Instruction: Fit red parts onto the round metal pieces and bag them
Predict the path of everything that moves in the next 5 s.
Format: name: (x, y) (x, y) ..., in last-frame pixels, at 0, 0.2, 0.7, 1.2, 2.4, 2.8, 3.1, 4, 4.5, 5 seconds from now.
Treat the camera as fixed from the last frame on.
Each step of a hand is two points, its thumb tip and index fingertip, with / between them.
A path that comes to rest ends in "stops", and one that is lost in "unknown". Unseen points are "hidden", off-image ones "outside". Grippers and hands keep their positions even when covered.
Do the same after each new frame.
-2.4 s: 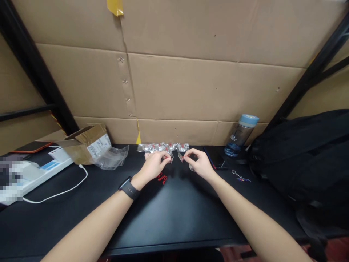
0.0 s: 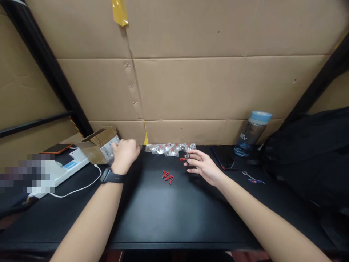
round metal piece with red stem: (187, 158) (193, 154) (200, 162) (199, 172) (188, 172) (188, 173) (189, 173) (188, 174) (187, 168) (185, 167)
clear plastic bag: (121, 151) (171, 154) (188, 163) (184, 164) (181, 164) (181, 164) (182, 163) (183, 165) (183, 167) (183, 169)
left hand: (139, 146)/(136, 150) (170, 157)/(170, 160) (189, 184)/(192, 180) (192, 189)/(195, 181) (189, 190)/(193, 183) (187, 191)/(193, 183) (185, 189)/(193, 184) (179, 186)/(191, 185) (177, 186)/(191, 183) (176, 184)/(190, 184)
right hand: (189, 161)/(188, 153) (193, 157)/(194, 149) (198, 169)/(195, 163) (201, 179)/(198, 176) (192, 176)/(193, 170) (191, 180)/(192, 175) (195, 177)/(194, 170) (192, 180)/(192, 173) (187, 174)/(190, 166) (187, 168)/(188, 163)

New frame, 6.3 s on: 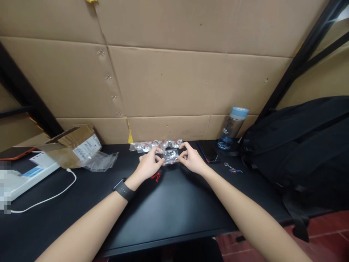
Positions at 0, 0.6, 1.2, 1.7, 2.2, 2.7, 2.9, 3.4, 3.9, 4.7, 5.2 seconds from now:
round metal piece with red stem: (171, 156) (170, 162) (175, 146) stops
clear plastic bag: (171, 156) (170, 161) (174, 146) stops
round metal piece: hidden hidden (188, 162) (188, 162) (187, 161) (185, 158) (182, 157) (170, 156) (169, 159) (168, 158) (172, 163)
small red stem: hidden hidden hidden hidden (159, 177) (164, 177) (168, 167) (169, 160) (169, 161) (170, 161) (171, 165)
left hand: (164, 159)/(162, 154) (169, 165)/(166, 164) (158, 158)/(156, 161) (163, 180)/(160, 177) (163, 182)/(157, 174) (165, 178)/(161, 175) (168, 167)/(166, 168) (169, 159)/(170, 161) (168, 161)/(170, 161) (167, 159)/(169, 161) (171, 164)/(174, 162)
right hand: (179, 158)/(176, 150) (174, 164)/(171, 162) (178, 150)/(178, 146) (185, 164)/(182, 155) (188, 167)/(185, 158) (187, 164)/(183, 156) (182, 164)/(179, 156) (173, 166)/(172, 154) (171, 166)/(172, 155) (173, 164)/(172, 160) (175, 164)/(173, 165)

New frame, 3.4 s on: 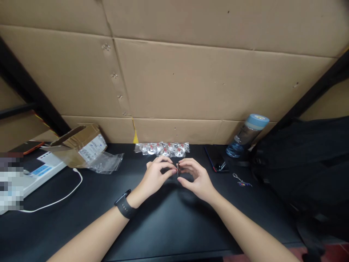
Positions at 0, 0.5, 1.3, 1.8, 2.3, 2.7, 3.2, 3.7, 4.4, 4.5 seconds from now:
round metal piece: (178, 170) (176, 171) (176, 171) (179, 177) (177, 180) stops
round metal piece: hidden hidden hidden hidden hidden (193, 169) (193, 167) (176, 169) stops
small red stem: (176, 169) (175, 171) (177, 171) (177, 174) (178, 177) (177, 177) (177, 177) hidden hidden hidden
left hand: (175, 169)/(177, 170) (175, 170)/(176, 171) (173, 169)/(175, 170) (178, 175)/(180, 172) (163, 171)/(162, 174) (163, 180)/(160, 182) (169, 169)/(170, 165) (176, 168)/(176, 170) (173, 169)/(174, 171) (173, 169)/(174, 171)
right hand: (180, 179)/(180, 166) (178, 180)/(179, 167) (180, 176)/(179, 171) (182, 175)/(180, 176) (184, 178)/(182, 173) (193, 173)/(189, 167) (195, 171)/(192, 163) (178, 177)/(179, 167) (179, 174)/(177, 172) (180, 173)/(177, 172)

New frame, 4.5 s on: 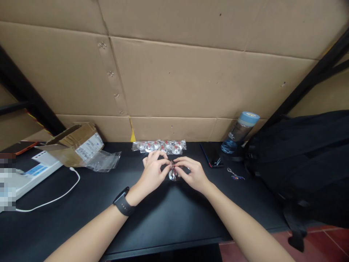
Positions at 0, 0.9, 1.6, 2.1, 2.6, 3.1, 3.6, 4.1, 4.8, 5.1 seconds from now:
round metal piece: (173, 167) (178, 180) (181, 179) (183, 172) (181, 170) (181, 169) (178, 168) (176, 168) (176, 172) (176, 171)
small red stem: (172, 167) (171, 181) (176, 190) (177, 180) (177, 171) (179, 170) (175, 170) (173, 168) (177, 173) (172, 169)
left hand: (170, 165)/(171, 167) (169, 159)/(169, 161) (177, 191)/(180, 190) (174, 182)/(174, 182) (176, 171)/(175, 170) (176, 170)/(177, 170) (175, 169)/(175, 170) (173, 168)/(175, 170) (179, 173)/(179, 178) (176, 169)/(175, 171)
right hand: (178, 168)/(175, 167) (178, 165)/(175, 165) (182, 188)/(177, 177) (188, 180)/(178, 168) (183, 179)/(178, 164) (181, 180)/(179, 163) (179, 179)/(179, 161) (178, 179)/(178, 162) (179, 184)/(177, 166) (177, 177)/(178, 169)

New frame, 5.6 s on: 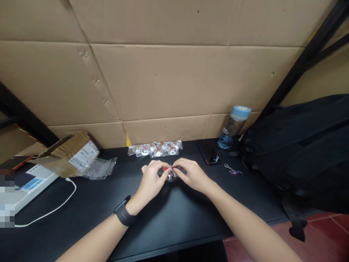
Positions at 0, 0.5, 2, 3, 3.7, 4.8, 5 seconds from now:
round metal piece: (170, 177) (170, 177) (168, 177) (186, 166) stops
round metal piece: (171, 171) (172, 172) (163, 168) (164, 165) (170, 165) (175, 160) (177, 157)
small red stem: (166, 168) (171, 172) (162, 166) (162, 164) (168, 165) (170, 161) (172, 159)
left hand: (170, 169)/(170, 171) (170, 167)/(171, 166) (161, 165)/(163, 165) (161, 163)/(162, 165) (167, 163)/(167, 165) (109, 161)/(107, 161) (113, 149)/(115, 152)
right hand: (175, 170)/(172, 170) (176, 172)/(174, 173) (171, 175)/(168, 169) (182, 154)/(180, 156) (172, 163)/(171, 157) (176, 162)/(174, 154) (177, 161)/(176, 151)

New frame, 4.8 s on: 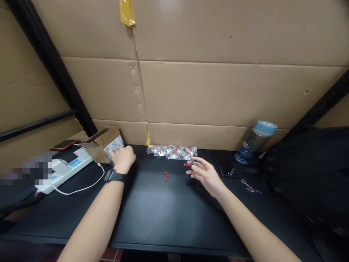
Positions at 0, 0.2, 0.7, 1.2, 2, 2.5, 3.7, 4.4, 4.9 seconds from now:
round metal piece: (193, 164) (194, 162) (202, 160) (202, 181) (192, 180) (190, 176) (187, 170) stops
small red stem: (188, 164) (189, 163) (198, 161) (201, 178) (194, 179) (190, 174) (187, 168) (185, 168) hidden
clear plastic bag: hidden (118, 151) (187, 173) (185, 172) (184, 171) (183, 169) (184, 177) (183, 172) (185, 167)
left hand: (132, 155)/(130, 155) (139, 145)/(139, 148) (189, 188)/(192, 185) (183, 194)/(192, 188) (183, 197)/(193, 190) (180, 193)/(194, 187) (171, 183)/(184, 191) (179, 173)/(178, 173) (180, 169)/(177, 172)
right hand: (194, 166)/(191, 159) (195, 165)/(193, 157) (201, 162)/(203, 155) (201, 186)/(199, 184) (193, 185)/(190, 179) (193, 179)/(194, 173) (185, 175)/(186, 168) (189, 174)/(189, 173) (192, 171)/(191, 173)

